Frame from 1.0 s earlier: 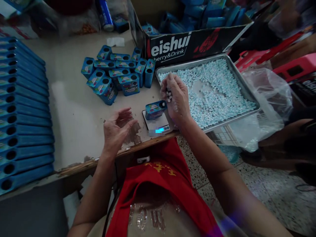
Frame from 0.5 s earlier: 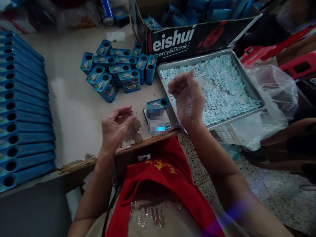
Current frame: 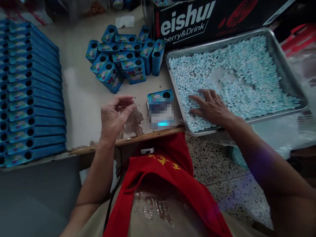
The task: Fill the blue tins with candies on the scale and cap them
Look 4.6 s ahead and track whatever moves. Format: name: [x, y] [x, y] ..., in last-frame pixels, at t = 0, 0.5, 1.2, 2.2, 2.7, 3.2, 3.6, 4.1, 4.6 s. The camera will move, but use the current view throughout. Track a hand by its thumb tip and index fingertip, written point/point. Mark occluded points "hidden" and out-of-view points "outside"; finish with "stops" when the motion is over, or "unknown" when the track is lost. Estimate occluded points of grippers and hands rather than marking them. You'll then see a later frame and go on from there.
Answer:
handful of pale blue candies: hidden [215, 93] [172, 72] hidden hidden hidden hidden hidden hidden
handful of pale blue candies: hidden hidden hidden hidden hidden [219, 95] [202, 85] [192, 76] [170, 85]
left hand: [135, 106]/[130, 100] [139, 105]/[134, 99] [145, 112]/[137, 97] [138, 101]/[131, 99] [162, 95]/[161, 94] [150, 89]/[149, 90] [137, 98]/[136, 98] [124, 106]/[123, 105] [123, 107]/[119, 106]
right hand: [191, 111]/[189, 100] [213, 86]/[211, 94] [172, 48]/[168, 68] [201, 110]/[207, 95] [190, 110]/[191, 107] [216, 85]/[216, 93] [200, 63]/[202, 80] [196, 44]/[189, 67] [171, 46]/[172, 75]

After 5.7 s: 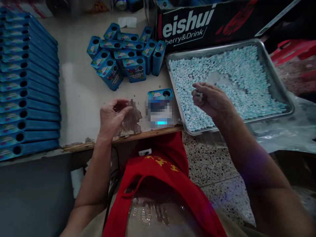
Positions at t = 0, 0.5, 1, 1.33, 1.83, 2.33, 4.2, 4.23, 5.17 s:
blue candy tin: [160, 99] [160, 99] [175, 89] [172, 89] [175, 87] [177, 91] [7, 7] [3, 5] hidden
left hand: [132, 108]/[129, 104] [154, 109]/[144, 91] [167, 91]/[182, 85] [164, 94]/[176, 86] [167, 91]/[180, 86] [173, 94]/[180, 83] unknown
right hand: [191, 85]/[195, 87] [187, 79]/[191, 81] [189, 84]/[186, 88] [180, 90]/[178, 89] [185, 93]/[184, 87] [188, 88]/[183, 87] [151, 65]/[147, 66] [146, 65]/[143, 67] [187, 102]/[188, 96]

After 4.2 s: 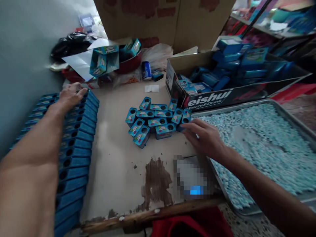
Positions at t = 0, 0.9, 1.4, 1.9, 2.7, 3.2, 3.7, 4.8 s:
blue candy tin: [164, 131] [164, 131] [164, 131] [164, 131] [213, 155] [233, 152] [201, 164] [204, 174]
handful of pale blue candies: hidden hidden hidden [257, 155] [265, 152] [278, 161] hidden hidden
left hand: [92, 87]/[82, 91] [140, 190]/[140, 174] [145, 174]/[148, 166] [155, 173]/[156, 165] [221, 165]/[219, 151] [237, 160]/[241, 148] [204, 169]/[200, 158] [178, 174]/[170, 164]
right hand: [183, 131]/[178, 129] [232, 169]/[227, 158] [219, 157]/[215, 153] [254, 140]/[255, 146] [286, 134]/[255, 141] outside/[272, 135] [279, 148]/[270, 153] [238, 166]/[237, 166]

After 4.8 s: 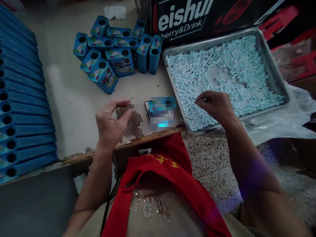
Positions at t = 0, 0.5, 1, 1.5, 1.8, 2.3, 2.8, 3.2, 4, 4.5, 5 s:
blue candy tin: [161, 107] [160, 106] [172, 87] [181, 88] [167, 86] [161, 106] [161, 106] [161, 106] [128, 123] [134, 119] [122, 118]
blue candy tin: [155, 54] [155, 54] [155, 54] [155, 54] [155, 54] [155, 54] [154, 55] [164, 61] [164, 107] stops
left hand: [136, 108]/[130, 102] [162, 115]/[153, 98] [169, 91]/[183, 87] [174, 89]/[186, 83] [169, 92]/[162, 79] [155, 114]/[145, 97] [121, 110]/[114, 104] [161, 116]/[146, 90] [137, 128]/[122, 117] [140, 127]/[131, 116] [129, 124]/[117, 114]
right hand: [197, 103]/[196, 103] [193, 104]/[193, 103] [199, 74]/[188, 81] [206, 71]/[193, 84] [198, 87]/[191, 85] [194, 92]/[193, 89] [143, 57]/[156, 59] [166, 60]/[173, 61] [186, 103]/[183, 101] [188, 109]/[183, 104] [192, 102]/[190, 101]

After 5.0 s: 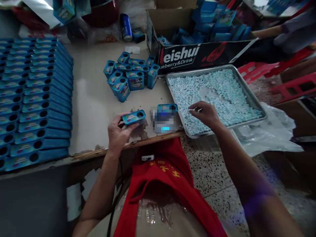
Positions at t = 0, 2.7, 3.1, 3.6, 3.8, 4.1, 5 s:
blue candy tin: [133, 118] [68, 153] [73, 142] stops
blue candy tin: [167, 112] [167, 112] [167, 112] [167, 112] [167, 112] [167, 109] [193, 98]
handful of pale blue candies: hidden hidden hidden hidden [186, 106] [204, 103] [225, 90]
left hand: [139, 124]/[130, 116] [65, 162]/[60, 150] [112, 136]/[106, 123] [144, 124]/[146, 119] [149, 122]/[144, 111] [167, 116]/[161, 104] [191, 106]/[191, 95]
right hand: [190, 112]/[188, 111] [186, 105]/[187, 106] [186, 112]/[184, 101] [179, 112]/[176, 99] [180, 108]/[179, 104] [199, 94]/[197, 99] [241, 71]/[220, 81]

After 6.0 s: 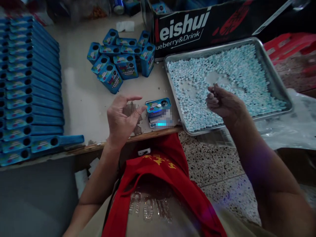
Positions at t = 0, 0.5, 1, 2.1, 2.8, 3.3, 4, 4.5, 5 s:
blue candy tin: [158, 108] [159, 107] [159, 107] [192, 87] [179, 87] [158, 106] [162, 106] [162, 106] [171, 98]
left hand: [145, 106]/[140, 99] [159, 104]/[157, 98] [156, 106]/[157, 105] [187, 92]/[196, 92] [170, 93]/[169, 82] [158, 112]/[147, 102] [130, 105]/[119, 102] [140, 112]/[125, 100] [166, 104]/[176, 98]
right hand: [209, 87]/[210, 93] [204, 96]/[204, 93] [194, 96]/[196, 96] [198, 83]/[190, 87] [194, 84]/[190, 87] [189, 94]/[186, 93] [184, 93]/[183, 95] [186, 94]/[184, 96] [191, 86]/[183, 91]

